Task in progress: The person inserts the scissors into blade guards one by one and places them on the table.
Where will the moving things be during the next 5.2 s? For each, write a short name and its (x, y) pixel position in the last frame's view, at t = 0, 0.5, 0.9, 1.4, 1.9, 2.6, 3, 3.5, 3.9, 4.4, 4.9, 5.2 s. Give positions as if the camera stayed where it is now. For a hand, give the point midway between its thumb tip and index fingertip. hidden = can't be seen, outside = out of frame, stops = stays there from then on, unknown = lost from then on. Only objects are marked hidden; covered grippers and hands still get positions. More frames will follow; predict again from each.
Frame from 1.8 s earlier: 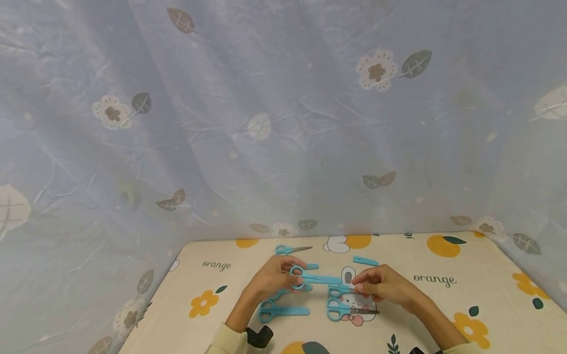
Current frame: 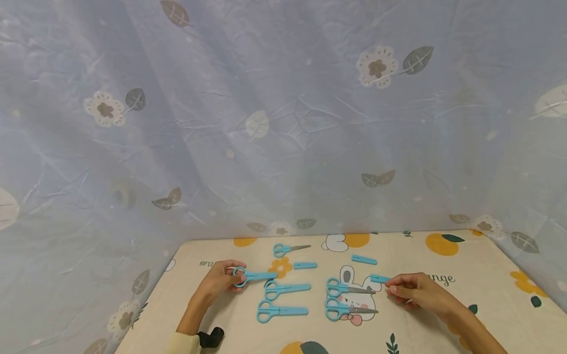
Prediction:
left hand: (246, 270) (246, 273) (242, 272) (241, 270) (240, 268) (257, 252) (273, 245) (282, 245) stops
right hand: (385, 286) (386, 286) (387, 286) (392, 282) (393, 277) (386, 269) (383, 272) (380, 278) stops

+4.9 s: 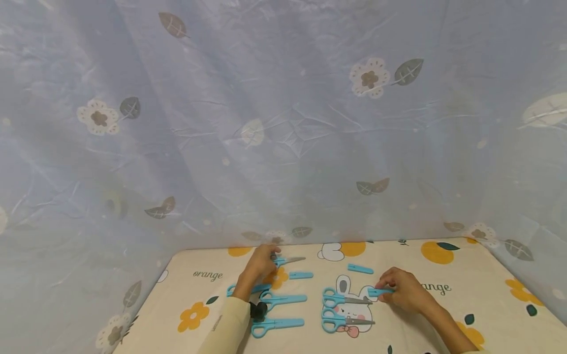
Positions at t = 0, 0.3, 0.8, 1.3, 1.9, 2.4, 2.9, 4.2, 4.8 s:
blue-handled scissors: (285, 261) (285, 261) (284, 263) (285, 262) (286, 261) (281, 267) (279, 276) (284, 289) (289, 292)
blue blade guard: (380, 292) (380, 289) (381, 283) (383, 283) (383, 286) (384, 292) (383, 299) (377, 302) (375, 303)
left hand: (277, 258) (278, 258) (279, 260) (279, 259) (281, 258) (275, 261) (274, 271) (279, 284) (283, 287)

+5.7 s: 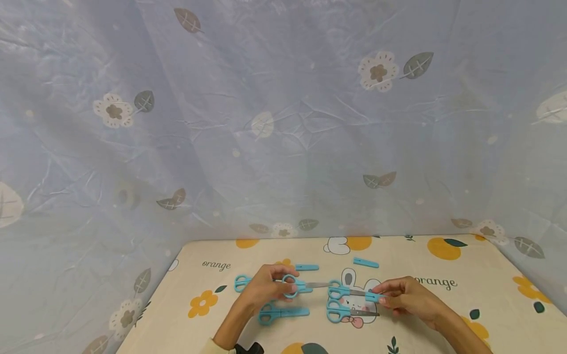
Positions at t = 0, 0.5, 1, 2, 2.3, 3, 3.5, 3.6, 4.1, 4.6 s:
blue-handled scissors: (303, 285) (309, 286) (318, 286) (325, 290) (327, 291) (330, 293) (333, 295) stops
blue blade guard: (376, 297) (367, 301) (361, 291) (354, 292) (351, 293) (349, 296) (348, 298) stops
left hand: (297, 280) (304, 281) (312, 280) (319, 285) (321, 286) (324, 290) (327, 293) (328, 293) (329, 295) (331, 296)
right hand: (373, 295) (364, 296) (358, 287) (352, 289) (349, 289) (348, 291) (348, 295) stops

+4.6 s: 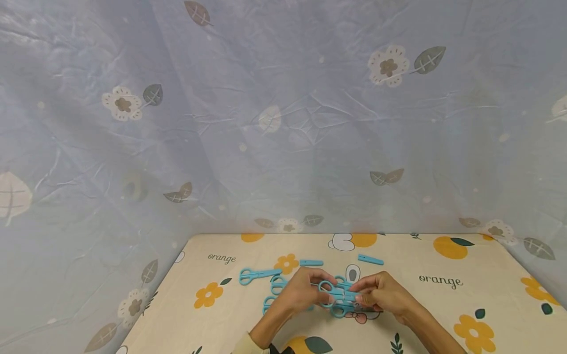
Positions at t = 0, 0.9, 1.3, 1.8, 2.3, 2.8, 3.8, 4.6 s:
blue-handled scissors: (338, 293) (340, 296) (340, 297) (339, 298) (337, 303) (339, 319) (339, 329) (339, 330)
blue blade guard: (350, 296) (350, 298) (349, 299) (349, 299) (351, 305) (355, 322) (357, 332) (358, 331)
left hand: (334, 291) (337, 295) (337, 295) (336, 295) (330, 297) (329, 313) (327, 323) (323, 319)
right hand: (351, 293) (352, 296) (350, 294) (349, 293) (354, 300) (359, 318) (363, 328) (364, 328)

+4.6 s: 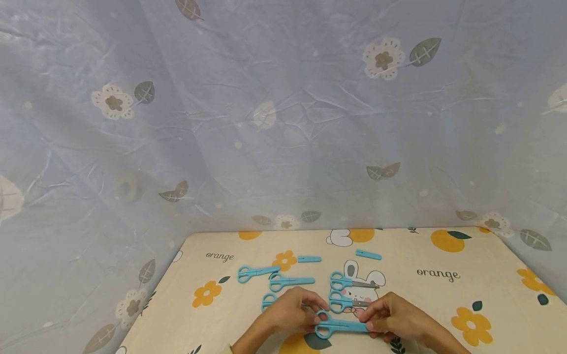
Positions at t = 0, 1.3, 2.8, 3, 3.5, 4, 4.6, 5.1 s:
left hand: (322, 315) (319, 304) (323, 293) (327, 291) (336, 291) (340, 299) stops
right hand: (363, 323) (369, 317) (379, 295) (382, 292) (383, 286) stops

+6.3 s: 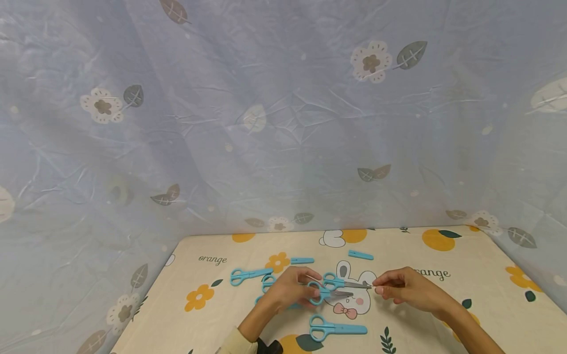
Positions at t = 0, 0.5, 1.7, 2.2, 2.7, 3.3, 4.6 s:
blue-handled scissors: (328, 293) (318, 292) (296, 276) stops
left hand: (320, 286) (310, 283) (288, 268) stops
right hand: (374, 286) (376, 284) (372, 258) (366, 249) (360, 251) (361, 257) (364, 258)

